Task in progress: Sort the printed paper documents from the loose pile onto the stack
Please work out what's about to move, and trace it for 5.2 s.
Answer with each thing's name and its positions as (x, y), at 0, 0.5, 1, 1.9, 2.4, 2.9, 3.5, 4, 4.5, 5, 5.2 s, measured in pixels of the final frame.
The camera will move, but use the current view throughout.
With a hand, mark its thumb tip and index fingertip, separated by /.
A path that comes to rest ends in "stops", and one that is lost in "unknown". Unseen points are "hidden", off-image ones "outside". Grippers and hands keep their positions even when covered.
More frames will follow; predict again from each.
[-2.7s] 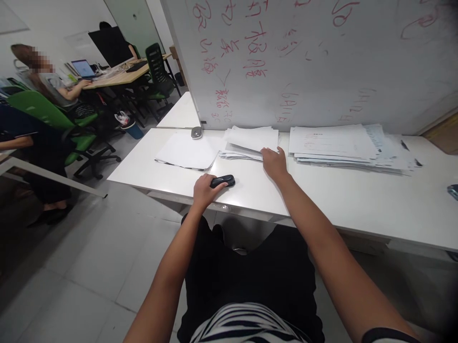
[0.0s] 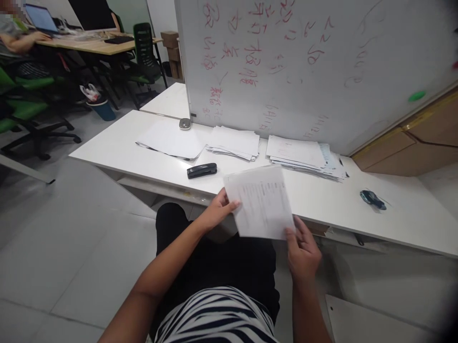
black stapler: (202, 171) (202, 171) (202, 171) (202, 171) (207, 171) (206, 172) (207, 172) (207, 173) (212, 174) (198, 172) (198, 173)
set of printed white sheets: (260, 202) (243, 208) (272, 197) (259, 197) (250, 205) (238, 201) (237, 201) (236, 201) (238, 200) (236, 199) (235, 203)
left hand: (239, 200)/(238, 186) (228, 198)/(228, 199) (245, 191)/(248, 182) (228, 183)/(220, 169) (214, 174)/(209, 167) (213, 177)/(210, 169) (213, 177)/(210, 169) (214, 178)/(212, 171) (226, 151)/(220, 155) (229, 161)/(225, 151) (228, 157)/(222, 152)
right hand: (286, 231)/(297, 219) (254, 237)/(255, 224) (292, 200)/(297, 187) (277, 217)/(274, 215) (273, 218)/(270, 213) (262, 213)/(259, 205) (260, 213)/(257, 206) (260, 213)/(256, 206) (259, 214)/(256, 206) (258, 211)/(255, 205) (256, 212)/(253, 207)

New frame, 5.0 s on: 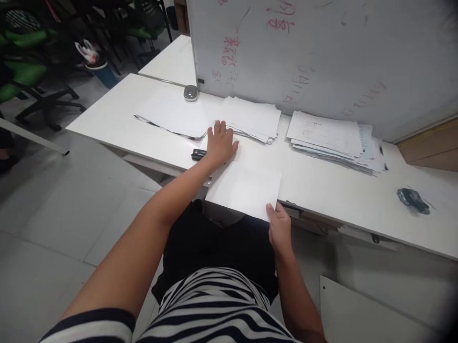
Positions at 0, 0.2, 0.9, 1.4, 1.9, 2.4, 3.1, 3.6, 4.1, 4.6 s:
set of printed white sheets: (245, 189) (243, 193) (250, 194) (257, 198) (255, 198) (306, 154) (328, 133) stops
left hand: (239, 143)/(235, 131) (239, 138)/(232, 132) (216, 158)/(209, 150) stops
right hand: (269, 205)/(266, 197) (266, 207)/(263, 200) (271, 216)/(272, 207) (284, 214)/(282, 208) (281, 213)/(279, 207) (337, 172)/(337, 170) (302, 136)/(307, 124) (261, 133)/(263, 128) (265, 133)/(261, 131) (264, 134)/(262, 133)

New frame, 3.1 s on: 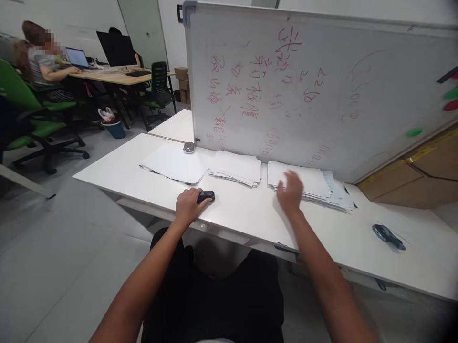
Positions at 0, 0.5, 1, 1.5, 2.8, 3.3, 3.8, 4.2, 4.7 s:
black stapler: (203, 196) (203, 194) (203, 195) (203, 195) (190, 195) stops
set of printed white sheets: (238, 167) (238, 167) (238, 167) (238, 164) (255, 236) (254, 238) (288, 269) (256, 223) (252, 221)
left hand: (209, 198)/(203, 192) (209, 198)/(202, 192) (208, 198)/(202, 191) (209, 198)/(202, 191) (239, 220)/(238, 200) (229, 224)/(233, 224) (225, 218)/(228, 213) (225, 210)/(217, 199) (223, 215)/(222, 207)
right hand: (280, 181)/(282, 171) (248, 177)/(249, 173) (251, 178)/(248, 175) (251, 178)/(249, 177) (275, 272)/(271, 269) (273, 273)/(271, 268) (303, 249)/(319, 223) (275, 223)/(279, 219) (268, 232)/(266, 230)

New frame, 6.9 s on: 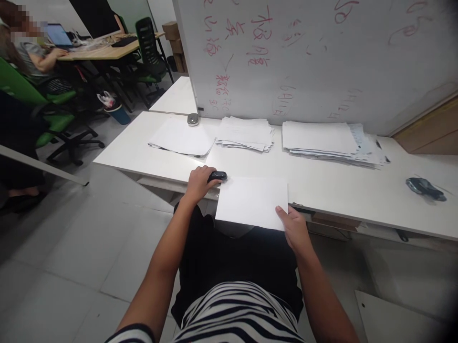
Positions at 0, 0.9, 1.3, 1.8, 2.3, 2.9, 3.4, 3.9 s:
black stapler: (214, 175) (215, 175) (215, 177) (204, 172) (215, 176) (219, 177) stops
set of printed white sheets: (252, 202) (252, 203) (252, 202) (252, 203) (249, 209) (263, 211) (281, 196) (312, 135)
left hand: (221, 180)/(216, 173) (221, 181)/(217, 173) (228, 150)/(222, 160) (233, 157)/(226, 166) (216, 139)/(215, 155) (214, 165)/(212, 174) stops
right hand: (278, 207)/(273, 202) (276, 207)/(272, 203) (277, 207)/(272, 202) (274, 214)/(271, 210) (272, 216)/(267, 210) (287, 220)/(285, 216) (308, 210)/(305, 207) (325, 126)/(345, 117)

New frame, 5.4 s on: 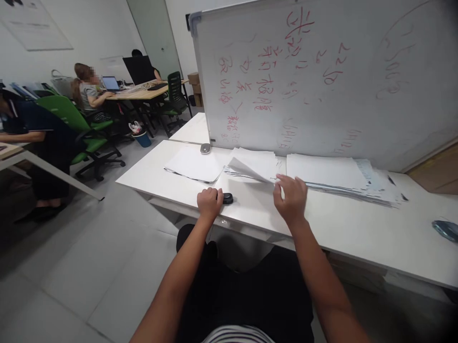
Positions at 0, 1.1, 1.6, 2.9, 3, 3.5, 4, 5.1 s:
set of printed white sheets: (252, 166) (274, 240) (277, 210) (265, 233) (260, 237) (258, 238) (256, 243) (258, 237)
left hand: (219, 191)/(217, 199) (262, 253)/(266, 258) (256, 215)/(256, 210) (228, 203)/(225, 194) (227, 203)/(225, 195) (228, 205)/(226, 198) stops
right hand: (275, 190)/(271, 185) (310, 256)/(313, 234) (304, 232)/(300, 225) (289, 252)/(282, 243) (286, 253)/(278, 244) (284, 254)/(278, 245) (283, 256)/(275, 245) (285, 249)/(276, 239)

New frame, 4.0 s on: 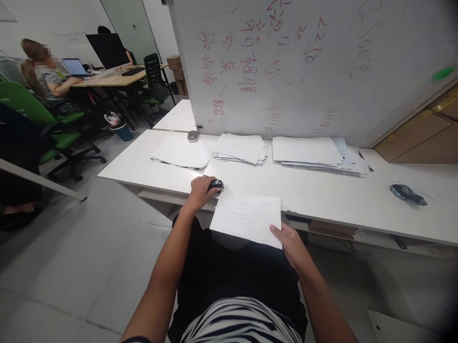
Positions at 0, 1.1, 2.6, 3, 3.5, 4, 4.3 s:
set of printed white sheets: (247, 217) (248, 211) (247, 210) (274, 200) (297, 194) (283, 193) (295, 165)
left hand: (218, 188)/(217, 182) (218, 190)/(218, 183) (220, 180)/(219, 183) (220, 179)/(218, 183) (219, 181)/(217, 182) stops
right hand: (272, 225)/(264, 218) (273, 219)/(265, 212) (272, 217)/(265, 211) (298, 213)/(294, 208) (328, 212)/(326, 199) (312, 208)/(308, 201) (321, 172)/(318, 174)

